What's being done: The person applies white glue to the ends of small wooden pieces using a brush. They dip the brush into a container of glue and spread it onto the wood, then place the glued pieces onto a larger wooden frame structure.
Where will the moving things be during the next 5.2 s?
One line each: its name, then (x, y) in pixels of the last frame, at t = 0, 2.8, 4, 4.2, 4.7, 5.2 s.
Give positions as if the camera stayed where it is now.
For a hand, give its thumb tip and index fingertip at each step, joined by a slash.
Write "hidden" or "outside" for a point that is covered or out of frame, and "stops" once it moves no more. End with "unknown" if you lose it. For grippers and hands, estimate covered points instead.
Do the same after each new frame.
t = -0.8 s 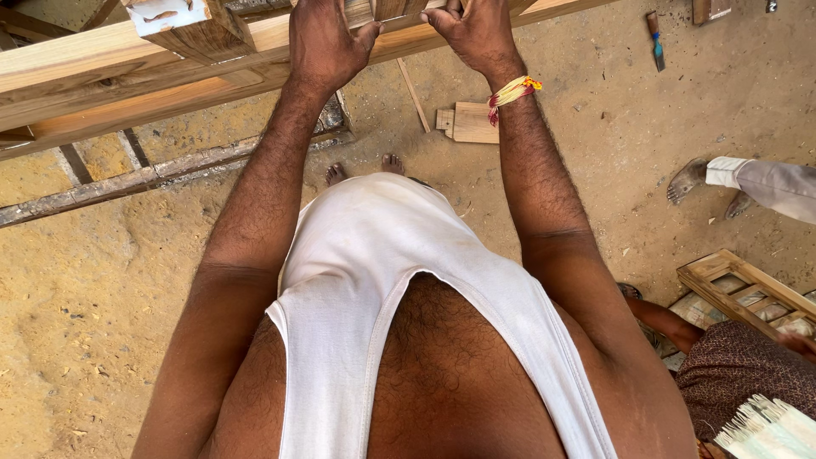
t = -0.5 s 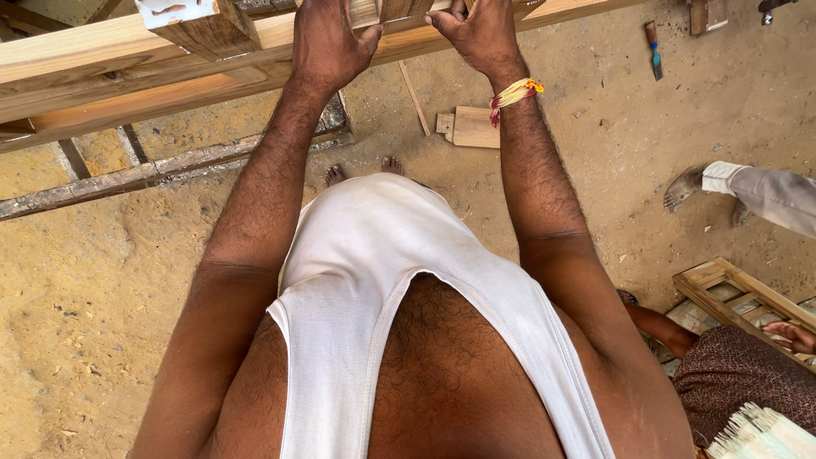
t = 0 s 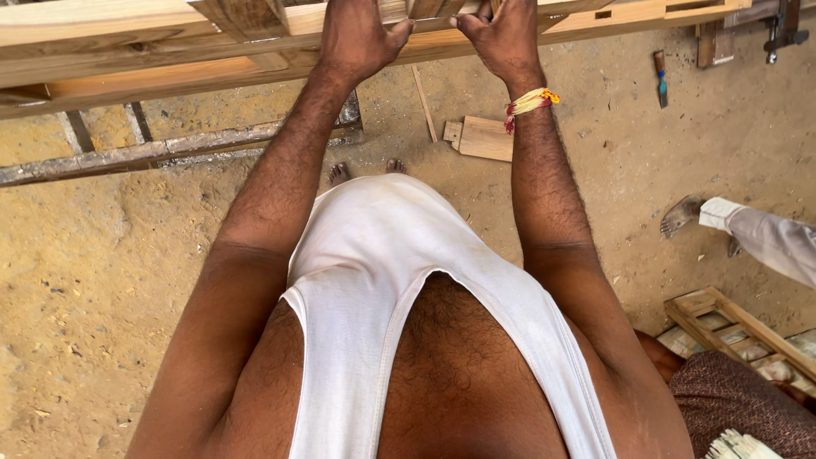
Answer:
flat wooden glue spreader stick: hidden outside (444, 42) (421, 84) (466, 120) (587, 134)
short wooden rail with glued tenon: (431, 10) outside stops
right hand: (455, 13)/(472, 2) (299, 5)/outside (386, 94)/(411, 70) (385, 126)/(387, 116) (433, 144)/(437, 137) (540, 152)/(536, 146)

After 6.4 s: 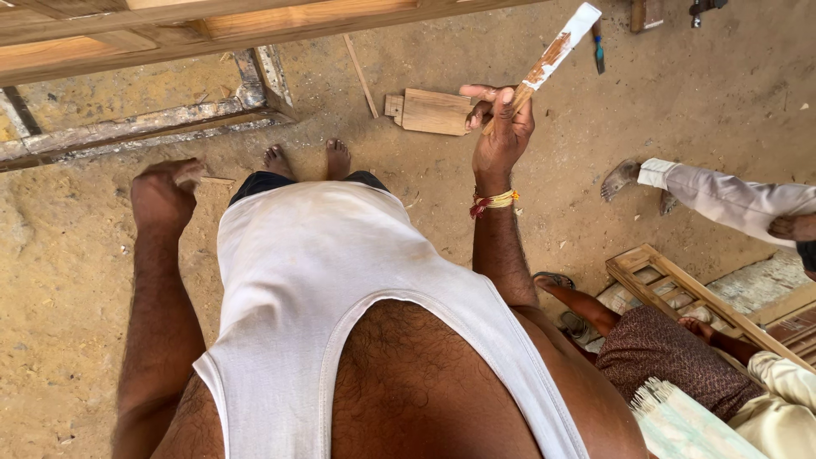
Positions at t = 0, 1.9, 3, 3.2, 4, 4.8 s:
flat wooden glue spreader stick: (544, 66) hidden outside outside outside outside
wooden rail with middle notch and tenons: hidden hidden outside outside outside (8, 1)
left hand: (191, 177)/(196, 161) (217, 276)/(208, 276) outside outside (61, 45)/outside (80, 65)/outside

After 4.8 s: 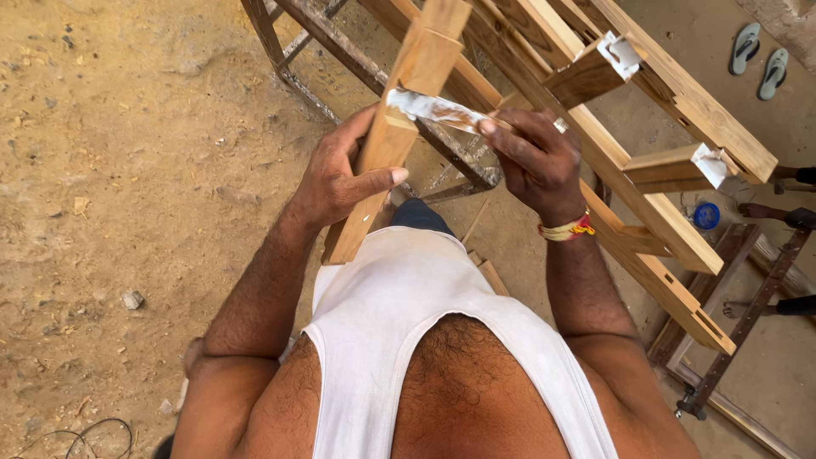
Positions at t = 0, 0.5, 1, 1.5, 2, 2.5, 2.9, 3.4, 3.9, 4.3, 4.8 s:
flat wooden glue spreader stick: (459, 117) (719, 21) outside outside (694, 1) outside outside (477, 18) (466, 21) (486, 4) (477, 4)
wooden rail with middle notch and tenons: (398, 121) (340, 109) (283, 100) (281, 69) (288, 52) (385, 4) (398, 16) (382, 18) (384, 20) (374, 8) (376, 15)
left hand: (402, 173)/(391, 105) (369, 155)/(351, 112) (331, 128)/(306, 94) (328, 104)/(302, 67) (327, 87)/(315, 60) (402, 60)/(387, 17) (419, 73)/(408, 31) (405, 76)/(394, 37) (405, 83)/(389, 37) (399, 69)/(383, 22) (401, 69)/(380, 20)
right hand: (491, 138)/(485, 131) (754, 51)/(756, 46) outside outside outside/(731, 1) outside outside (522, 20)/(531, 11) (492, 28)/(487, 19) (509, 17)/(511, 1) (516, 23)/(504, 17)

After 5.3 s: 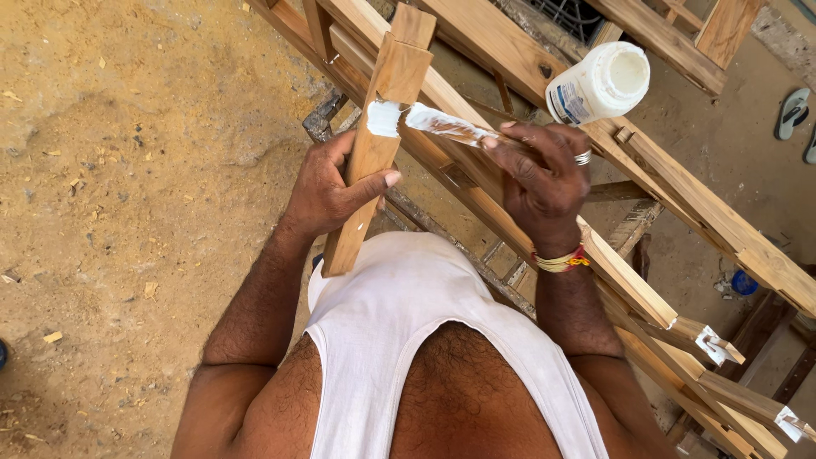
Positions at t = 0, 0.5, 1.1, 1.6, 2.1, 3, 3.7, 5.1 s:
flat wooden glue spreader stick: (469, 133) (437, 122) (447, 104) (457, 104) (455, 132) (445, 123) (465, 149) (533, 231)
wooden rail with middle notch and tenons: (379, 138) (374, 142) (376, 143) (371, 135) (377, 136) (379, 145) (379, 107) (440, 79)
left hand: (394, 176)/(387, 148) (395, 170)/(389, 149) (394, 167)/(391, 147) (387, 162)/(388, 141) (397, 167)/(377, 139) (397, 178)/(381, 151) (376, 155)/(352, 96) (437, 127)/(459, 96)
right hand: (498, 147)/(487, 147) (463, 134)/(449, 134) (475, 115)/(462, 123) (483, 113)/(473, 123) (481, 141)/(465, 136) (469, 130)/(455, 125) (487, 171)/(478, 141) (493, 260)/(513, 258)

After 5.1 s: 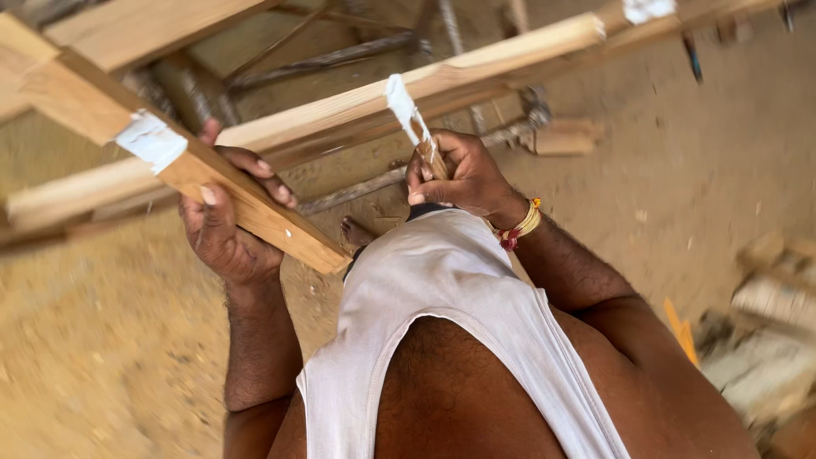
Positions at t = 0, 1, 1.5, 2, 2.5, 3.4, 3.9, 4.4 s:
flat wooden glue spreader stick: (418, 130) (516, 166) (554, 141) (528, 182) (554, 129) (572, 128) (553, 176) (523, 183)
wooden rail with middle notch and tenons: (166, 150) (445, 42) (443, 32) (449, 31) (453, 31) (441, 15) (453, 17) (477, 49)
left hand: (210, 189)/(212, 127) outside outside outside outside outside outside outside
right hand: (414, 191)/(431, 168) (540, 174)/(537, 164) (575, 145)/(573, 139) (555, 174)/(547, 176) (584, 126)/(568, 146) (588, 131)/(589, 147) (548, 209)/(561, 182) (528, 197)/(538, 190)

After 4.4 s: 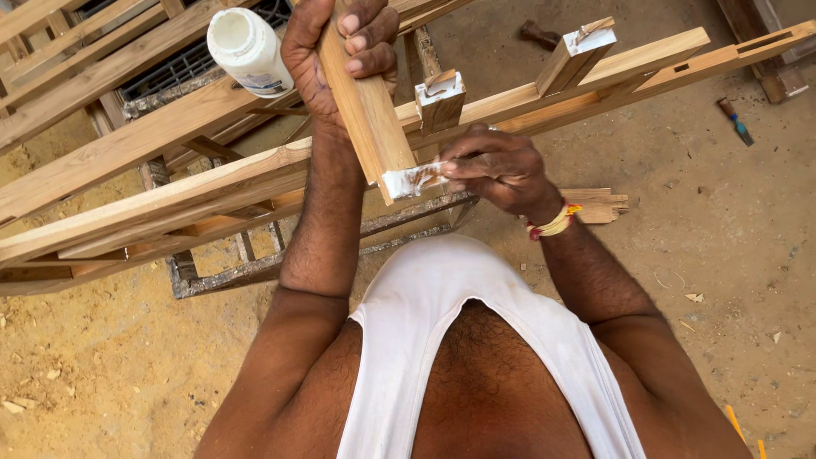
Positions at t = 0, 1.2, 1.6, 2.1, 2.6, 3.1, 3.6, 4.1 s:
flat wooden glue spreader stick: (440, 172) (455, 137) (461, 167) (432, 178) (412, 196) (476, 157) (750, 80) outside
wooden rail with middle notch and tenons: (351, 70) (329, 57) (324, 62) (324, 64) (327, 73) (313, 86) (452, 44) (714, 89)
left hand: outside/(332, 10) outside outside outside outside/(303, 4) (274, 5)/(296, 20) (490, 44)/(473, 6) (773, 79)/(745, 41)
right hand: (453, 185)/(450, 175) (467, 143)/(466, 149) (471, 171)/(471, 166) (456, 181)/(450, 183) (441, 185)/(433, 188) (487, 171)/(489, 161) (668, 121)/(692, 100) (720, 117)/(786, 96)

